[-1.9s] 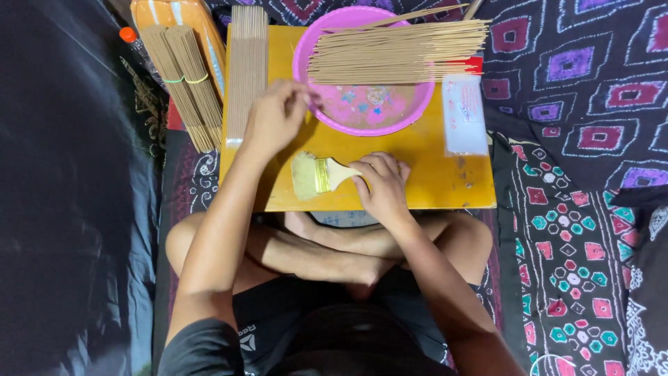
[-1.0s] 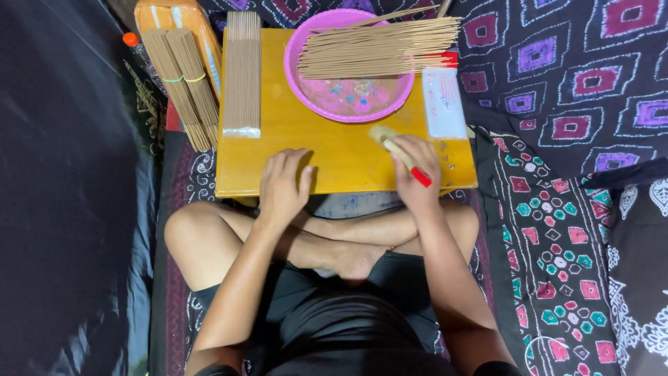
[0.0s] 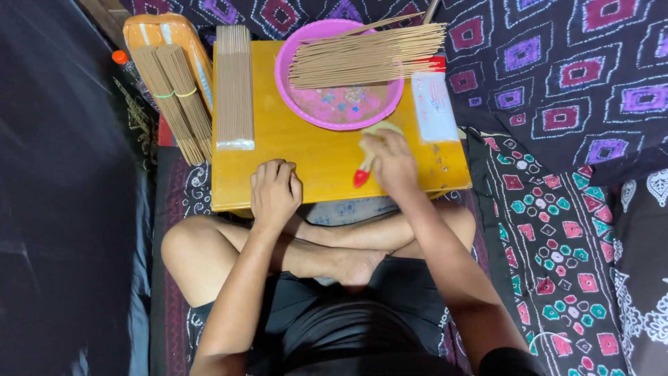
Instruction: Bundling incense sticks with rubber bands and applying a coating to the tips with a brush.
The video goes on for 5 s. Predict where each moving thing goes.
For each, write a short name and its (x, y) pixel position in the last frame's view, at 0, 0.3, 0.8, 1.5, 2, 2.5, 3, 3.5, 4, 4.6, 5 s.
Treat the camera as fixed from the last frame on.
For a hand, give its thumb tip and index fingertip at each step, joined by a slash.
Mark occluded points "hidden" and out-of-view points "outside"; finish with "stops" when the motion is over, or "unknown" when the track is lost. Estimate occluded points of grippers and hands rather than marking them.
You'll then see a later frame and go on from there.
wooden paintbrush with red handle tip: (373, 153) (369, 157) (373, 152) (360, 166) (395, 174) (416, 184) (398, 207) (396, 136) (336, 163) (348, 212) (412, 176)
right hand: (379, 153)/(364, 139) (375, 154)/(359, 135) (377, 161)/(363, 139) (372, 172)/(360, 152) (406, 180)/(391, 158) (424, 186)/(415, 166) (411, 199)/(395, 182) (406, 137)/(390, 120) (347, 163)/(327, 149) (354, 209)/(337, 193) (416, 184)/(416, 168)

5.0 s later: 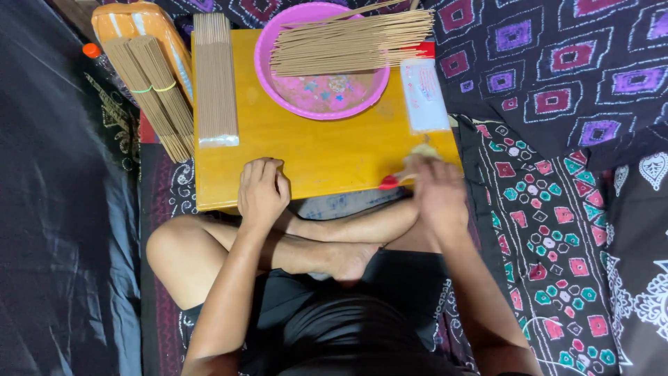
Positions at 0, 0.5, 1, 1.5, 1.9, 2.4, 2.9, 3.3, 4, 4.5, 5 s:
wooden paintbrush with red handle tip: (409, 167) (323, 202) (261, 111) (265, 105) (302, 166) (225, 171) (229, 165) (308, 159) (332, 190) (368, 180) (136, 152)
left hand: (277, 173)/(281, 165) (324, 211)/(328, 192) (261, 105)/(260, 103) (271, 102)/(257, 95) (307, 161)/(308, 145) (245, 168)/(245, 184) (252, 166)/(249, 176) (319, 167)/(301, 174) (296, 159)/(299, 149) (337, 187)/(327, 189) (160, 158)/(154, 162)
right hand: (413, 175)/(412, 159) (329, 208)/(337, 198) (373, 162)/(371, 161) (373, 163)/(370, 159) (372, 164)/(366, 159) (369, 161)/(363, 159) (370, 162)/(364, 158) (362, 172)/(357, 155) (347, 179)/(330, 171) (368, 205)/(372, 184) (364, 170)/(360, 165)

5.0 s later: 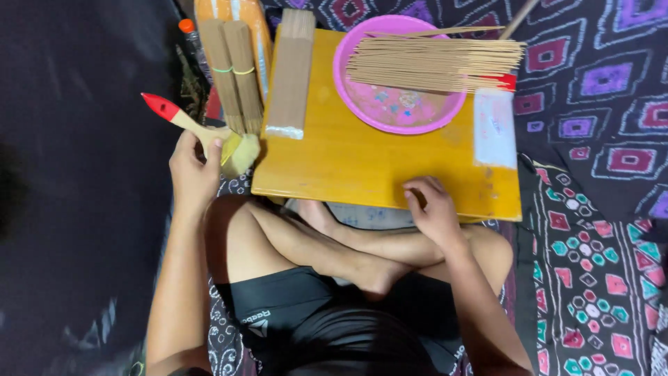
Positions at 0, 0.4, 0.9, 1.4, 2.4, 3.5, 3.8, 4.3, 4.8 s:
wooden paintbrush with red handle tip: (209, 135) (146, 124) (146, 113) (220, 123) stops
incense stick bundle with green rubber band: (223, 79) (223, 79) (223, 79) (225, 76) (261, 191) (362, 259) (395, 192) (372, 257) (362, 287)
left hand: (219, 141)/(213, 143) (185, 143)/(181, 144) (188, 143)/(185, 149) (221, 95)/(210, 84) (270, 171)/(271, 141) (363, 222)/(365, 207) (368, 215)/(361, 186) (354, 226)/(360, 201) (373, 227)/(360, 212)
right hand: (407, 192)/(404, 187) (394, 176)/(391, 177) (396, 176)/(391, 167) (404, 179)/(397, 169) (372, 186)/(372, 166) (411, 186)/(410, 174) (398, 186)/(395, 171) (393, 190)/(391, 180) (397, 191)/(395, 180)

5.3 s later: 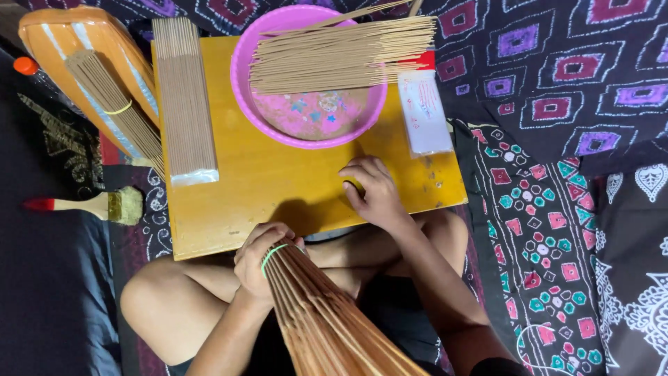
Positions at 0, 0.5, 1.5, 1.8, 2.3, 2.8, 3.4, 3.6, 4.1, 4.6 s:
incense stick bundle with green rubber band: (316, 319) (309, 315) (300, 328) (311, 320) (315, 316) (311, 304) (316, 303) (317, 309) (320, 300) (317, 290)
left hand: (303, 231)/(286, 232) (274, 220)/(257, 233) (298, 244)/(280, 244) (300, 243)/(287, 238) (307, 235)/(292, 232) (298, 220)/(280, 220) (302, 209)/(285, 212) (305, 215)/(287, 220) (313, 215)/(294, 214) (312, 214)/(295, 213)
right hand: (344, 182)/(338, 176) (346, 183)/(341, 176) (359, 124)/(353, 117) (358, 126)/(355, 129) (360, 123)/(354, 124) stops

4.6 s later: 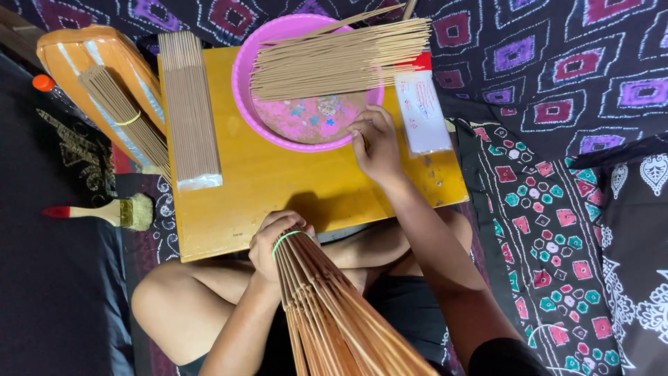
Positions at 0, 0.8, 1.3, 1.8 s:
incense stick bundle with green rubber band: (322, 298) (308, 140) (428, 154) (430, 265)
left hand: (314, 223)/(297, 223) (322, 208)/(296, 190) (285, 189)/(277, 163) (285, 187)/(278, 170)
right hand: (354, 133)/(349, 134) (326, 200)/(312, 161) (360, 207)/(361, 180) (361, 222)/(381, 199)

